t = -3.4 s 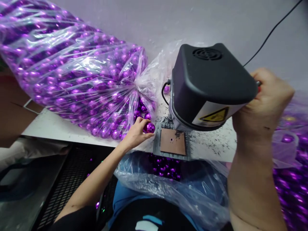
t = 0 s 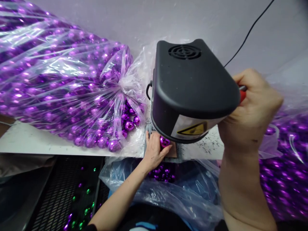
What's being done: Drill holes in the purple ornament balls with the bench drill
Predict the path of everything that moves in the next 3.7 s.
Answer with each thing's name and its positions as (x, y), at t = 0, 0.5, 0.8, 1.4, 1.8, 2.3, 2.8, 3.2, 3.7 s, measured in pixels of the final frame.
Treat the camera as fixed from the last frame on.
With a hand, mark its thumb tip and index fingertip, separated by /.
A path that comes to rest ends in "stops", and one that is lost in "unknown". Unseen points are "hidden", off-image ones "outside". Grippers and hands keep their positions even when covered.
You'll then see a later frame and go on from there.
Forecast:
shiny purple ornament ball: (165, 141) (165, 141) (165, 140) (164, 140) (165, 141) (160, 179) hidden hidden hidden
drill feed lever with red grip: (242, 94) (231, 122) (226, 135) (216, 162) (201, 152) hidden hidden hidden (242, 89)
left hand: (170, 145)/(166, 138) (170, 145)/(168, 137) (170, 145)/(167, 135) (170, 145)/(168, 136) (169, 144)/(166, 136) (165, 184)/(161, 167) (134, 137)/(136, 133) (143, 123)/(138, 117) (143, 124)/(136, 115)

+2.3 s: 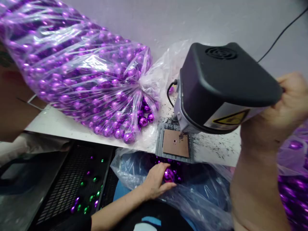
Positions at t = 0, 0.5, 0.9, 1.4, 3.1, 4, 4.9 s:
shiny purple ornament ball: hidden hidden hidden hidden (145, 128) (167, 145) (177, 138)
left hand: (174, 180)/(171, 165) (149, 132)/(150, 129) (156, 120)/(151, 114) (156, 121)/(150, 112) (148, 132)/(148, 129) (164, 139)/(169, 141) (182, 143)/(178, 134)
right hand: (259, 78)/(251, 92) (253, 78)/(247, 91) (255, 79)/(249, 92) (250, 83)/(248, 91) (245, 80)/(248, 91) (250, 78)/(251, 92) (246, 78)/(250, 91)

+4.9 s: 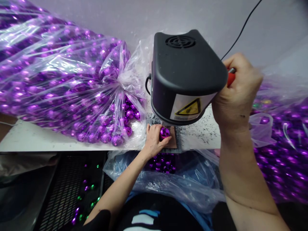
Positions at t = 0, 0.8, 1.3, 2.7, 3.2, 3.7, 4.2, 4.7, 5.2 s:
shiny purple ornament ball: (165, 133) (164, 134) (165, 134) (163, 160) hidden hidden hidden hidden hidden
shiny purple ornament ball: hidden hidden hidden hidden hidden (125, 124) (149, 138) (154, 136) (162, 134)
drill feed lever with red grip: (231, 78) (221, 141) (215, 144) hidden hidden hidden hidden (232, 78) (233, 78)
left hand: (169, 137)/(165, 129) (168, 138)/(167, 131) (170, 138)/(167, 128) (167, 166)/(168, 153) (138, 141)/(140, 135) (133, 133)/(124, 119) (147, 137)/(151, 132) (161, 140)/(157, 127) (167, 139)/(163, 128)
right hand: (209, 67)/(215, 79) (202, 131)/(204, 132) (203, 132)/(199, 134) unknown

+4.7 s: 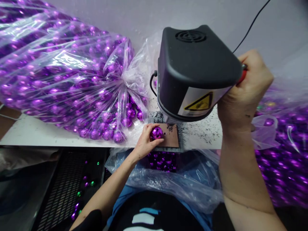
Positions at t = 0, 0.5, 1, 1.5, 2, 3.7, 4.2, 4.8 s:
shiny purple ornament ball: (157, 134) (165, 132) (167, 131) (167, 131) (167, 131) hidden hidden hidden
drill feed lever with red grip: (243, 74) (244, 74) (246, 70) (226, 139) (221, 144) hidden hidden hidden
large clear bag of purple ornaments: (65, 74) (65, 74) (65, 74) (65, 74) (65, 74) (58, 77) (54, 75) (58, 70)
left hand: (163, 139)/(160, 125) (170, 137)/(166, 126) (172, 136)/(168, 125) (172, 137)/(171, 128) (173, 137)/(171, 127) (106, 139)/(89, 134) (115, 128)/(108, 123) (142, 128)/(142, 117)
right hand: (221, 63)/(227, 77) (222, 62)/(227, 77) (226, 63)/(226, 77) (211, 129)/(212, 131) (204, 134)/(202, 134) unknown

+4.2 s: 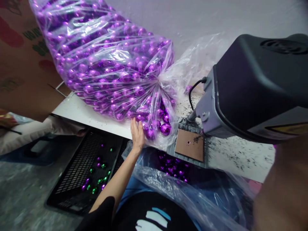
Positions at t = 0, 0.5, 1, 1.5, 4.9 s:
shiny purple ornament ball: (166, 129) (165, 124) (181, 141) (192, 140) hidden
left hand: (140, 123)/(135, 116) (166, 129)/(169, 118) (186, 147)/(182, 135) (195, 146)/(192, 134) (175, 177)/(173, 160)

